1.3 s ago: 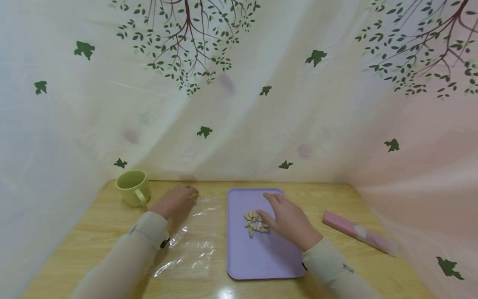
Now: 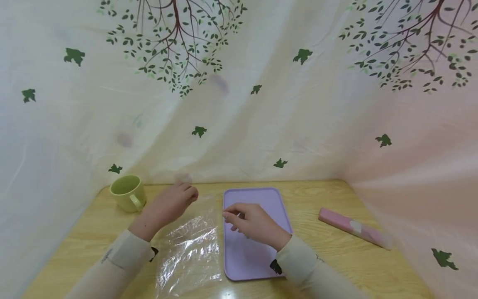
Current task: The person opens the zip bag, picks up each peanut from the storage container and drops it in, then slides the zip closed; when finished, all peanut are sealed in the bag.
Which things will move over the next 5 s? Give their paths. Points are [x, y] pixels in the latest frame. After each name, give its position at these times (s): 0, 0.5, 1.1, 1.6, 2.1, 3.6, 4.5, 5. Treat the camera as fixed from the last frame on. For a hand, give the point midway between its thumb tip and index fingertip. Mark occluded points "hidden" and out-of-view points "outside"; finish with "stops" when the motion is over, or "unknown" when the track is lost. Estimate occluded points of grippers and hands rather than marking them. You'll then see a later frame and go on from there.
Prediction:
clear plastic zip bag: [190, 248] [194, 247] [213, 254] [215, 257] [209, 256] [214, 233] [208, 229] [208, 231]
left hand: [196, 199] [198, 203] [212, 212] [209, 214] [200, 217] [211, 218] [207, 230] [220, 225]
right hand: [223, 215] [207, 210] [210, 211] [208, 215] [202, 219] [242, 225] [231, 228] [226, 223]

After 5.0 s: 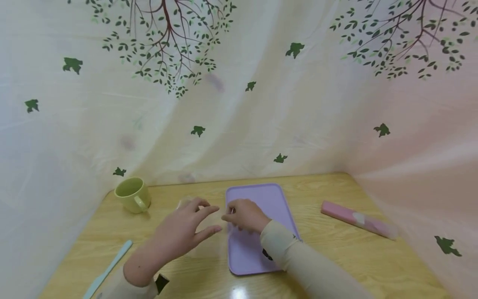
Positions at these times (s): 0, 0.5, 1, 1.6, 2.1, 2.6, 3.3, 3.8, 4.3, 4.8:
peanut in shell: hidden hidden [261, 215] [261, 215] [260, 216] [261, 216] [242, 204] [225, 212] hidden hidden
left hand: [219, 221] [215, 226] [215, 216] stops
right hand: [226, 220] [227, 214] [260, 202] [263, 213] [263, 217] [265, 215] [244, 208] [229, 215] [234, 208] [256, 199]

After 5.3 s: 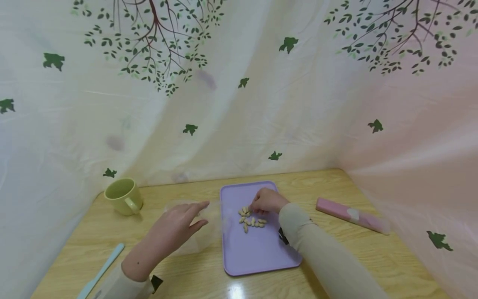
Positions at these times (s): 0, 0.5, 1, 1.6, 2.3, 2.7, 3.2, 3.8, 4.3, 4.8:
peanut in shell: [248, 213] [249, 212] [249, 207] [241, 201] [224, 210] hidden hidden hidden hidden hidden
right hand: [252, 211] [251, 213] [252, 207] [242, 197] [226, 205] [227, 203] [243, 190] [250, 198] [250, 209] [249, 210]

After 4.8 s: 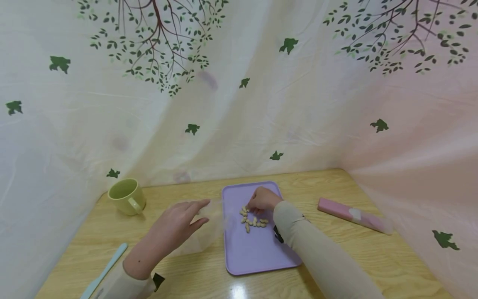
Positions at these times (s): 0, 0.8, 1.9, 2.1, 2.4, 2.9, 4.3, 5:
peanut in shell: [264, 221] [264, 221] [264, 221] [264, 221] [264, 221] [264, 221] [262, 212] [232, 204]
right hand: [250, 209] [246, 200] [230, 208] [233, 207] [238, 205] [251, 207] [264, 216] [235, 207]

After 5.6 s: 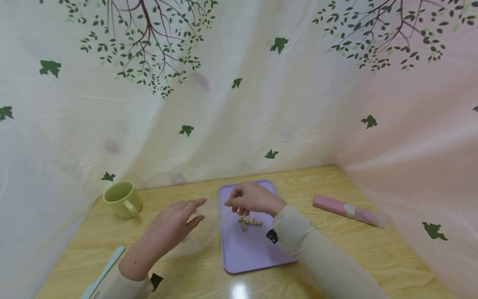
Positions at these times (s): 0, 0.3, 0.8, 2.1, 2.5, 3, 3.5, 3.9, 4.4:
peanut in shell: [240, 209] [240, 209] [240, 209] [239, 208] [240, 201] [235, 189] [221, 200] [217, 212] hidden
right hand: [229, 207] [238, 202] [246, 200] [241, 209] [241, 201] [236, 190] [223, 198] [218, 204] [231, 194]

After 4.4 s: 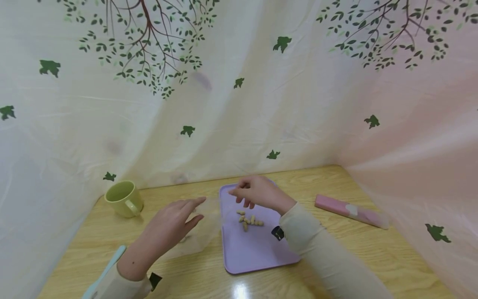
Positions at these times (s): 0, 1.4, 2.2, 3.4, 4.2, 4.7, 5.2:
peanut in shell: [261, 223] [258, 222] [257, 215] [225, 195] hidden hidden hidden
right hand: [233, 196] [261, 223] [261, 217] [228, 198] [224, 205] [242, 195] [254, 215]

